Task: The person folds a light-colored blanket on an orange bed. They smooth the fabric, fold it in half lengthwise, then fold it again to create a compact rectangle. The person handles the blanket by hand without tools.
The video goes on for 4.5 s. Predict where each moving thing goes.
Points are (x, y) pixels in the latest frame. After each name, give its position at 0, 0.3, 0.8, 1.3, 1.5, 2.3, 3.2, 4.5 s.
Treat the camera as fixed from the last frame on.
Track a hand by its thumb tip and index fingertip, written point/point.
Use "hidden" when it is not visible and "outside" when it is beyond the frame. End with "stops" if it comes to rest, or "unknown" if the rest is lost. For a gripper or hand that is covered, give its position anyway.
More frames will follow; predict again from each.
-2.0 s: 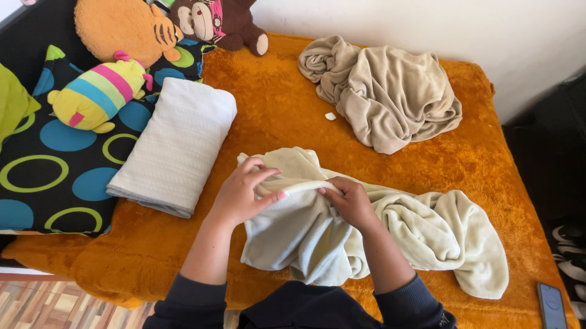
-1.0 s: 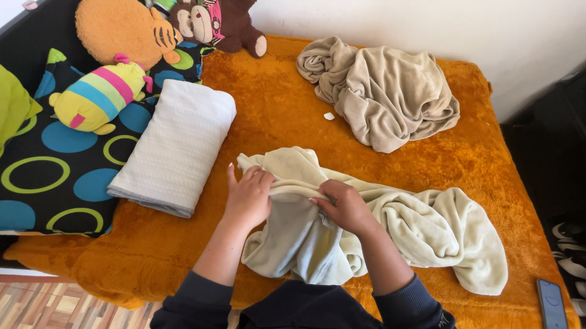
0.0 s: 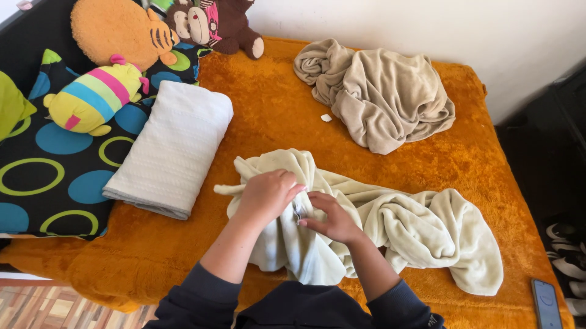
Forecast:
cream fleece blanket: (371, 219) (369, 220) (362, 218) (330, 209) (304, 199) (359, 248) (373, 217) (370, 204)
left hand: (300, 190)/(288, 189) (298, 184)/(284, 185) (254, 163)/(238, 171) (127, 137)/(130, 157) (122, 124)/(119, 139) (334, 217)/(340, 199) (294, 185)/(292, 184) (280, 194)/(284, 187)
right hand: (299, 221)/(301, 210) (301, 222)/(303, 216) (310, 217)/(315, 214) (379, 197)/(383, 190) (408, 162)/(403, 164) (347, 218)/(344, 205) (306, 223)/(309, 201) (299, 209)/(300, 178)

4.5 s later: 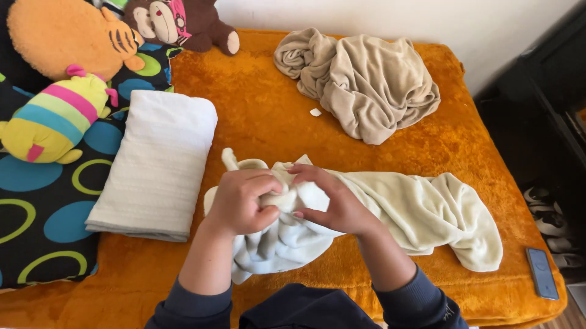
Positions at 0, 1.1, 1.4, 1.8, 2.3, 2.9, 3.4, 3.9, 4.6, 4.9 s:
cream fleece blanket: (366, 201) (334, 210) (338, 215) (326, 217) (330, 216) (341, 240) (343, 232) (334, 216) (333, 214) (328, 215)
left hand: (274, 202)/(277, 195) (243, 196)/(254, 194) (250, 189)/(253, 176) (220, 152)/(226, 147) (230, 175)/(230, 162) (334, 219)/(348, 176) (335, 205)/(329, 199) (280, 165)/(273, 160) (236, 147)/(233, 140) (240, 154)/(240, 145)
right hand: (295, 215)/(292, 183) (344, 188)/(339, 184) (409, 187)/(422, 187) (359, 218)/(358, 209) (390, 193)/(389, 197) (325, 213)/(336, 209) (343, 221)/(351, 223) (363, 216)/(371, 212) (444, 194)/(452, 197) (427, 190)/(438, 199)

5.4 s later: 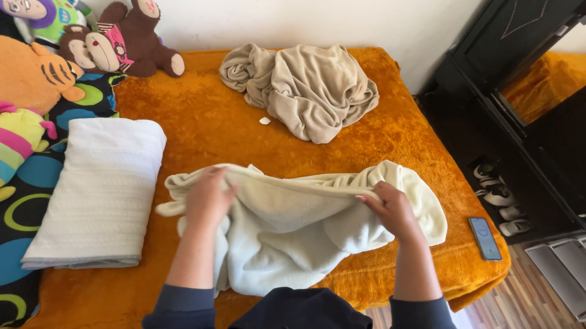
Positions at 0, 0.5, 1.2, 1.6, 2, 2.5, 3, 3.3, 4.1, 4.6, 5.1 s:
cream fleece blanket: (302, 219) (318, 231) (323, 228) (318, 222) (313, 225) (304, 223) (299, 222) (296, 222) (288, 219) (295, 225) (312, 241)
left hand: (235, 185)/(227, 170) (327, 218)/(327, 201) (330, 213)/(327, 204) (307, 199)/(306, 192) (263, 185)/(264, 180) (230, 171)/(231, 166) (226, 168)/(226, 161) (227, 171)/(228, 164) (194, 164)/(195, 162) (217, 178)/(209, 164) (324, 224)/(327, 196)
right hand: (360, 198)/(370, 204) (324, 212)/(333, 211) (335, 220)/(343, 217) (342, 221)/(342, 218) (340, 222)/(341, 213) (369, 195)/(373, 190) (386, 205)/(381, 195) (362, 203)/(355, 192) (461, 179)/(447, 175) (389, 202)/(376, 195) (328, 215)/(326, 212)

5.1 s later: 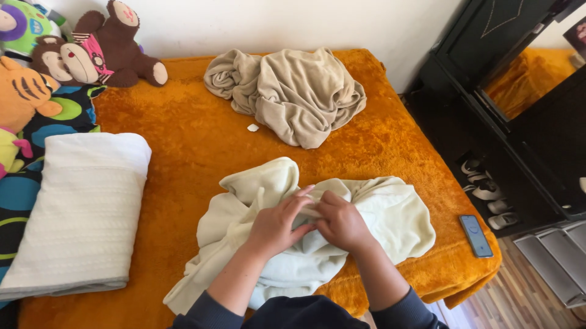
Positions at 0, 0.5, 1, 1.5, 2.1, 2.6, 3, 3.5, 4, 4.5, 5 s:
cream fleece blanket: (302, 247) (308, 239) (302, 233) (285, 221) (276, 223) (279, 228) (280, 237) (280, 236) (280, 234) (281, 235) (286, 243)
left hand: (313, 229)/(314, 200) (312, 223)/(305, 217) (284, 201)/(282, 198) (217, 182)/(211, 174) (178, 179)/(168, 168) (273, 199)/(268, 175) (299, 204)/(295, 190) (288, 195)/(290, 195) (277, 196)/(279, 192) (283, 207)/(280, 203) (320, 213)/(316, 197)
right hand: (318, 219)/(316, 215) (327, 228)/(317, 219) (326, 220)/(324, 215) (369, 186)/(365, 183) (409, 175)/(394, 168) (340, 183)/(331, 176) (300, 208)/(295, 198) (324, 206)/(317, 196) (354, 192)/(354, 188) (367, 183)/(373, 181) (340, 197)/(345, 195)

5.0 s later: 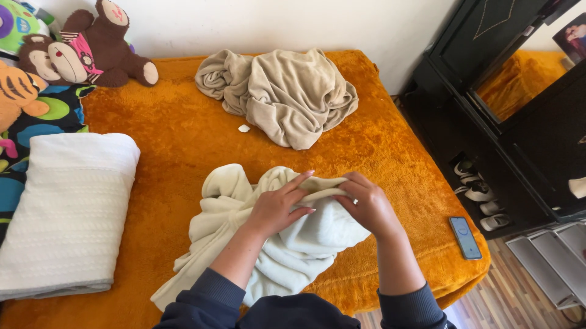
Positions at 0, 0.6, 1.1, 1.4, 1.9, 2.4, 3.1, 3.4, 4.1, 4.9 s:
cream fleece blanket: (279, 239) (279, 241) (274, 241) (275, 240) (275, 235) (276, 233) (331, 198) (367, 174) (359, 196) (398, 159)
left hand: (313, 211)/(310, 195) (308, 205)/(310, 196) (303, 214)/(302, 200) (304, 218)/(296, 208) (289, 206)/(279, 193) (295, 208)/(286, 200) (356, 141)/(358, 133) (387, 108)/(388, 94) (433, 158)/(437, 144) (430, 59)/(427, 54)
right hand: (333, 195)/(337, 193) (321, 211)/(326, 174) (334, 200)/(325, 185) (349, 190)/(341, 178) (367, 177)/(365, 167) (379, 177)/(379, 168) (516, 159)/(521, 151) (583, 117)/outside (423, 163)/(444, 148) (433, 191)/(450, 201)

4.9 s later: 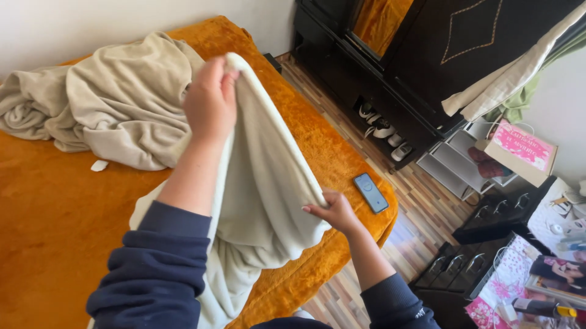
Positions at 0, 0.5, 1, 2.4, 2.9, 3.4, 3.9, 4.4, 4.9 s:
cream fleece blanket: (247, 201) (251, 167) (285, 169) (252, 219) (221, 298) outside outside outside outside
left hand: (231, 71)/(226, 63) outside (243, 31)/(231, 22) (273, 150)/(260, 141) (198, 294)/(159, 255) outside outside outside outside
right hand: (304, 210)/(323, 213) (324, 219)/(342, 219) (353, 191)/(347, 189) (248, 200)/(251, 161) (194, 254)/(186, 245) (144, 310)/(132, 298) outside outside/(86, 312) outside

